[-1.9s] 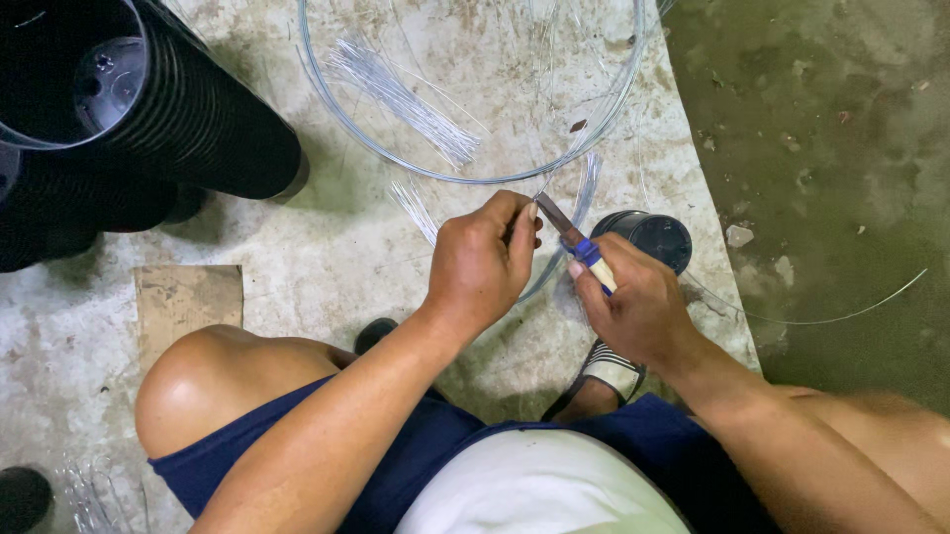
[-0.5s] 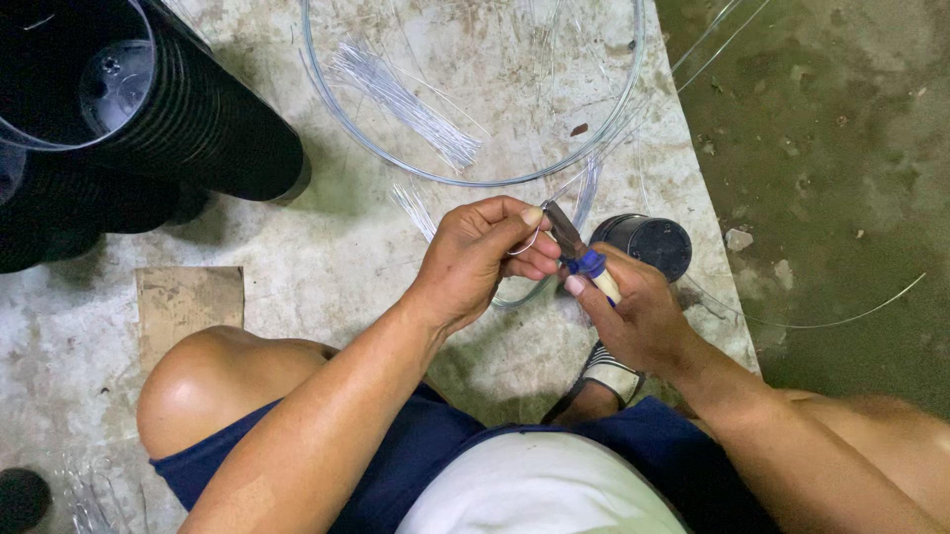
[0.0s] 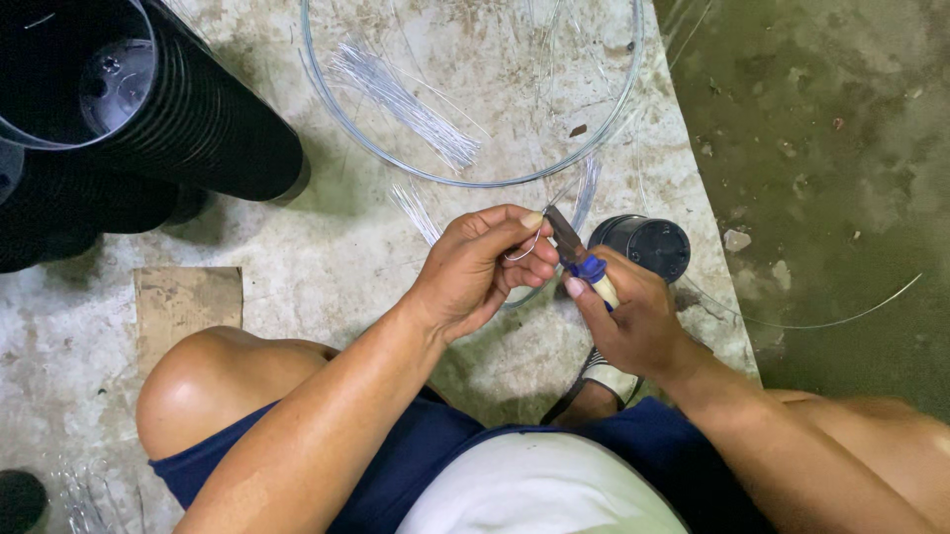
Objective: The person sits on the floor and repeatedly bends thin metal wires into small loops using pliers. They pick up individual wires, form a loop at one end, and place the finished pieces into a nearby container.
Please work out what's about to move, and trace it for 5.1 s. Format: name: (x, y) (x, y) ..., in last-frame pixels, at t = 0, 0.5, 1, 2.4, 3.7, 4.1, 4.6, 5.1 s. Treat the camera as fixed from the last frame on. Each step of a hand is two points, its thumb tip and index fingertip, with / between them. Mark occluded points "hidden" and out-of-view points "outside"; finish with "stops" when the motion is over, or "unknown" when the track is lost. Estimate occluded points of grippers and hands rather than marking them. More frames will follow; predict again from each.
blue and cream handled pliers: (588, 266) (587, 268) (648, 212) (653, 202) (588, 284) (593, 289) stops
joined wire strands with hooked end: (603, 151) (616, 147) (611, 143) (692, 159) (655, 151) (665, 159) (667, 160) (662, 153)
left hand: (527, 219)/(545, 231) (527, 217)/(545, 232) (541, 227)/(559, 229) (570, 271)/(579, 254) (528, 233)/(547, 205) (533, 243)/(557, 209) stops
right hand: (573, 283)/(575, 281) (571, 286)/(570, 282) (641, 227)/(672, 215) (603, 231)/(616, 210) (601, 311)/(574, 317) (605, 314)/(583, 332) (605, 311)/(592, 346) (603, 308)/(599, 345)

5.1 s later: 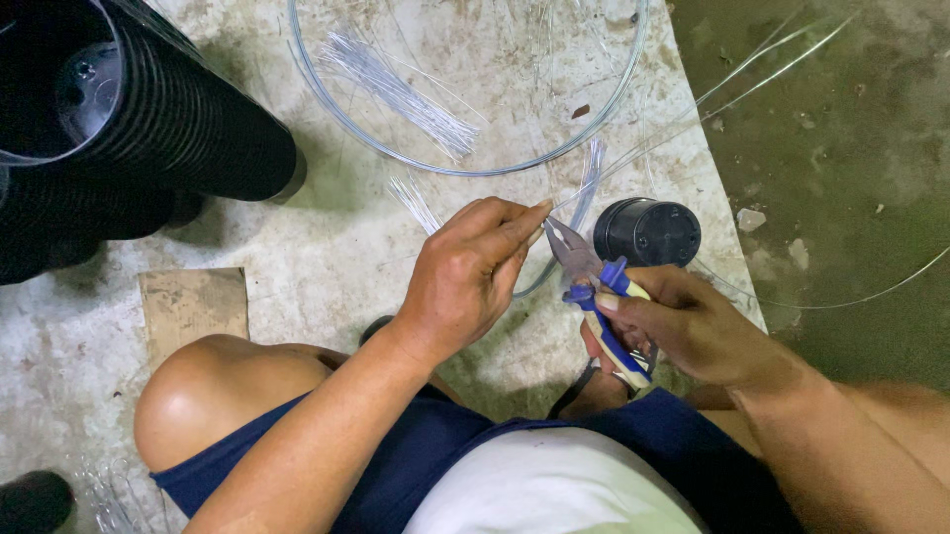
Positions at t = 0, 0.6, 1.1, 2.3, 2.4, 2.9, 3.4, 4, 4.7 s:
blue and cream handled pliers: (597, 285) (600, 287) (593, 277) (683, 197) (688, 196) (594, 263) (579, 265) (703, 210) (630, 248)
joined wire strands with hooked end: (661, 138) (669, 145) (636, 118) (732, 137) (738, 133) (644, 113) (644, 119) (716, 168) (625, 140)
left hand: (528, 242)/(550, 205) (532, 243)/(552, 208) (528, 218)/(538, 197) (565, 265)/(578, 262) (567, 270)/(577, 260) (525, 227)/(527, 202) (525, 232)/(529, 202) (566, 277)/(577, 249) (545, 254)/(556, 244)
right hand: (604, 303)/(602, 342) (609, 306)/(596, 340) (603, 298)/(582, 306) (612, 228)/(655, 250) (615, 223)/(657, 249) (586, 288)/(578, 275) (564, 296)/(550, 281) (628, 233)/(665, 249) (623, 277)/(600, 284)

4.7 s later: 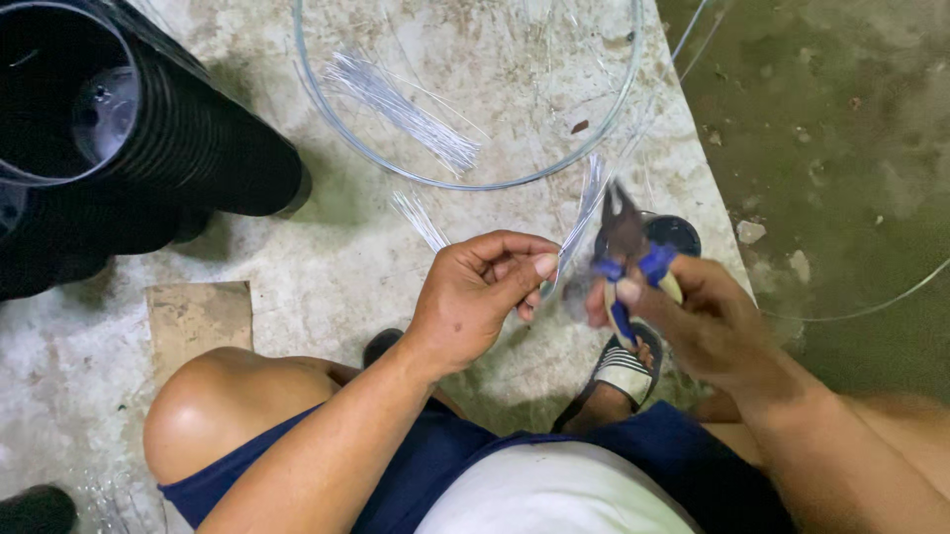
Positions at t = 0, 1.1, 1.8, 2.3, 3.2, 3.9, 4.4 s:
blue and cream handled pliers: (631, 260) (603, 309) (603, 312) (609, 285) (654, 232) (676, 207) (625, 241)
joined wire strands with hooked end: (623, 156) (657, 155) (655, 164) (603, 140) (690, 173) (697, 172) (594, 158)
left hand: (547, 267)/(558, 257) (525, 266)/(549, 244) (522, 274)/(549, 250) (525, 244)/(540, 229) (569, 289)/(579, 296) (574, 294)/(577, 280) (540, 261)/(541, 240)
right hand: (625, 289)/(602, 296) (612, 335)/(597, 352) (612, 333)/(602, 356) (609, 313)/(600, 314) (601, 261)/(641, 282) (616, 247)/(657, 259) (605, 267)/(593, 267)

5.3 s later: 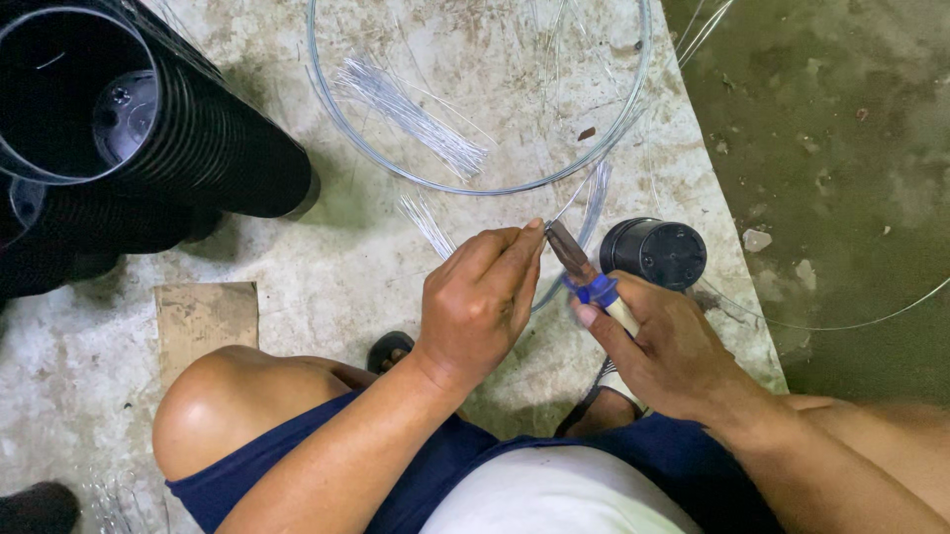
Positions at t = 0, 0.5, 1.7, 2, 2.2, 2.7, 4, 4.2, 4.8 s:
joined wire strands with hooked end: (619, 142) (619, 142) (624, 134) (624, 137) (635, 136) (642, 146) (615, 136) (620, 139) (610, 148)
left hand: (536, 253)/(540, 222) (536, 253)/(543, 224) (532, 236)/(535, 222) (527, 230)/(536, 231) (529, 235)/(537, 238) (525, 241)/(534, 252) (540, 250)/(539, 237) (540, 249)/(546, 241) (539, 247)/(547, 247)
right hand: (584, 309)/(579, 307) (587, 309)/(602, 317) (586, 296)/(574, 280) (581, 294)/(584, 267) (578, 295)/(580, 269) (574, 294)/(583, 267) (585, 299)/(591, 275) (584, 298)/(592, 273) (591, 298)/(596, 287)

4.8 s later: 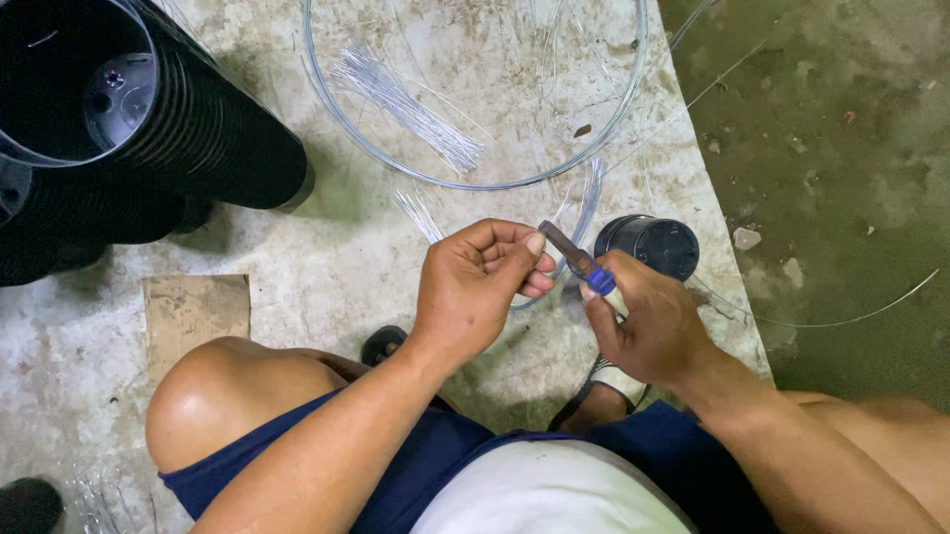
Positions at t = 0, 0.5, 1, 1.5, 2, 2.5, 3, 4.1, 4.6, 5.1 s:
blue and cream handled pliers: (597, 276) (588, 275) (590, 286) (598, 293) (599, 296) (632, 232) (653, 237) (657, 248) stops
joined wire strands with hooked end: (609, 145) (620, 134) (639, 137) (618, 139) (588, 145) (618, 141) (663, 148) (733, 186) (658, 162) (577, 266)
left hand: (537, 242)/(545, 243) (530, 240)/(532, 219) (533, 248)/(541, 220) (542, 256)/(548, 236) (541, 258)/(546, 235) (532, 237)/(538, 222) (524, 228)/(539, 227) (575, 289)/(585, 305) (560, 286)/(571, 291) (574, 307)/(556, 275)
right hand: (587, 294)/(592, 283) (588, 298)/(563, 289) (593, 309)/(566, 307) (602, 315)/(580, 323) (599, 321)/(585, 332) (626, 253)/(638, 251) (643, 261)/(666, 249) (595, 282)/(586, 283) (585, 253)/(567, 254) (567, 255)/(566, 262)

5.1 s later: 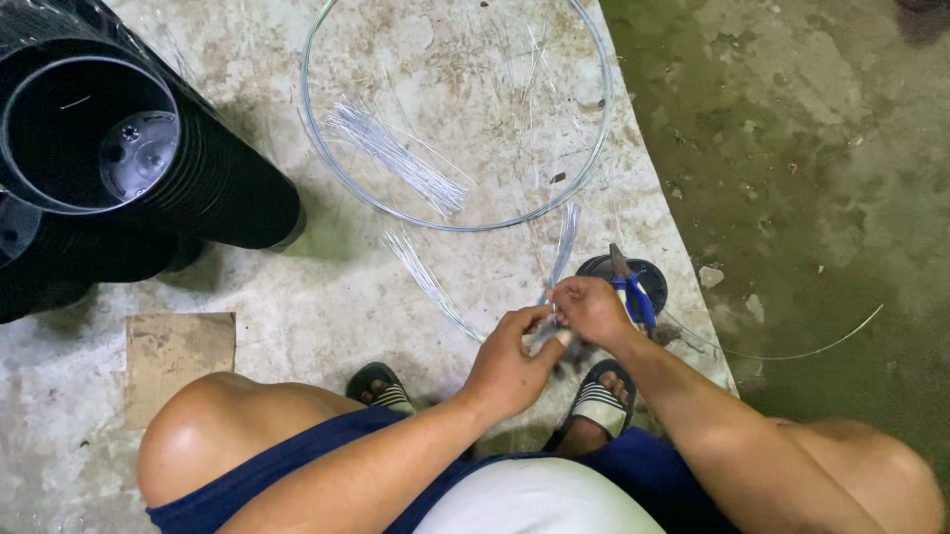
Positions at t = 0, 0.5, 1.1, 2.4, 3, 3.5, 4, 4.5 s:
joined wire strands with hooked end: (560, 304) (548, 122) hidden hidden hidden hidden hidden hidden
single thin metal wire: hidden hidden hidden (531, 305) (650, 192) (648, 172) (494, 259) (496, 305)
left hand: (561, 343)/(542, 313) (577, 376)/(571, 334) (524, 285)/(511, 255) (508, 316)/(513, 309) (517, 289)/(515, 250) (343, 180)/(336, 134) (399, 202)/(417, 191) (440, 198)/(454, 181)
right hand: (550, 293)/(549, 300) (565, 159)/(572, 163) (522, 351)/(517, 335) (546, 300)/(545, 293) (623, 259)/(622, 230) (614, 268)/(624, 219) (546, 318)/(531, 288) (515, 337)/(492, 325)

